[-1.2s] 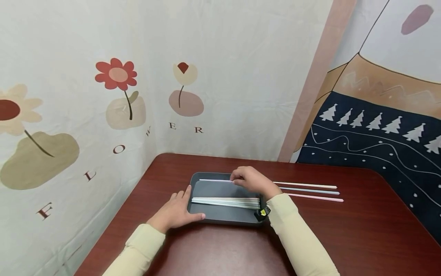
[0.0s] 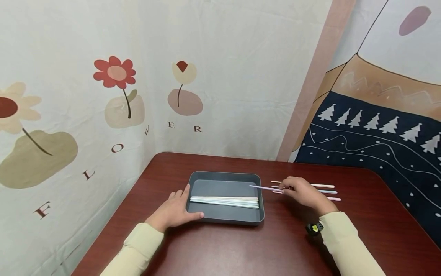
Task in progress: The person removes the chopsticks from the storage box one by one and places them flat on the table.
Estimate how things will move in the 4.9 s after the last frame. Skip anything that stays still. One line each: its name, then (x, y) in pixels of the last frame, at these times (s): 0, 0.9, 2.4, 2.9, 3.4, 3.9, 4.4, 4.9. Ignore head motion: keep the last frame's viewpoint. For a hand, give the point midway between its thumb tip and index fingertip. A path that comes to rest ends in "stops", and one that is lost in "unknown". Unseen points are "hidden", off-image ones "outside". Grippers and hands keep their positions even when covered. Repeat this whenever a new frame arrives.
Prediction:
purple chopstick: (281, 190) (308, 200) stops
right hand: (275, 192) (300, 201) (289, 194) (262, 185) (239, 183) (225, 185) (219, 194) (217, 196)

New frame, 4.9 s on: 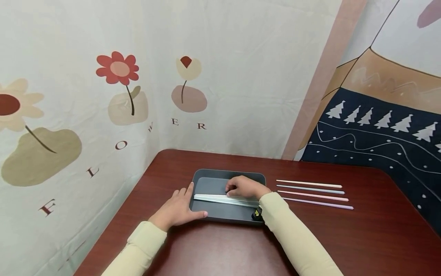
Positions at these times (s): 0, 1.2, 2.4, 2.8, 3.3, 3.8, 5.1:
pale pink chopstick: (227, 195) (230, 191) (227, 182) (236, 180) (263, 183) (297, 189) (316, 209)
right hand: (221, 195) (221, 195) (221, 183) (230, 181) (256, 184) (291, 191) (308, 210)

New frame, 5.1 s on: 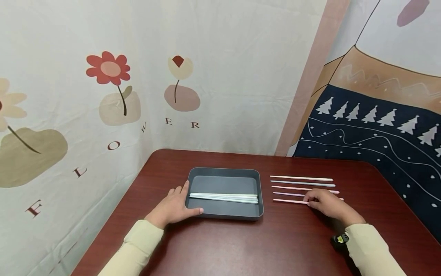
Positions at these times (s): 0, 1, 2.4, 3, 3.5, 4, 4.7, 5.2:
right hand: (300, 204) (300, 202) (227, 182) (215, 192) (215, 193) (216, 192) (216, 193) (216, 188)

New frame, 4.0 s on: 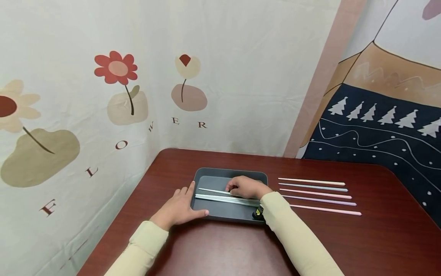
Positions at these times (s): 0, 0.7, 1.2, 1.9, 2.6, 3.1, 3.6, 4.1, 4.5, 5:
pale green chopstick: (230, 193) (230, 192) (229, 188) (229, 181) (244, 181) (268, 183) (294, 192) (314, 206) (320, 214) (323, 217)
right hand: (222, 193) (222, 194) (222, 190) (223, 182) (239, 182) (262, 184) (287, 193) (307, 206) (313, 215) (314, 218)

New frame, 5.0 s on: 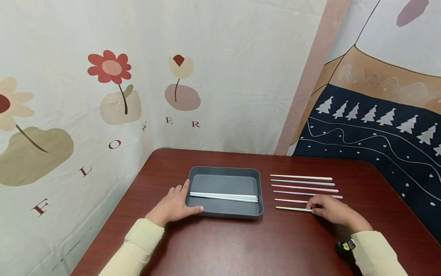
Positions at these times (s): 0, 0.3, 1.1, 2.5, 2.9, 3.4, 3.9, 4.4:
right hand: (304, 212) (305, 212) (293, 203) (222, 184) (216, 190) (215, 193) stops

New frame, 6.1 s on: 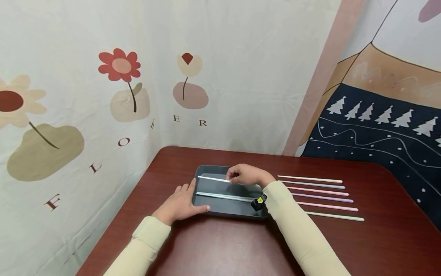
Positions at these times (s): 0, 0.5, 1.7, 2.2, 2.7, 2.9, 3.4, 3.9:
cream chopstick: (230, 181) (238, 177) (308, 208) (322, 219) (325, 223) stops
right hand: (223, 182) (233, 179) (300, 209) (314, 219) (316, 224) (316, 225) (316, 225) (304, 211)

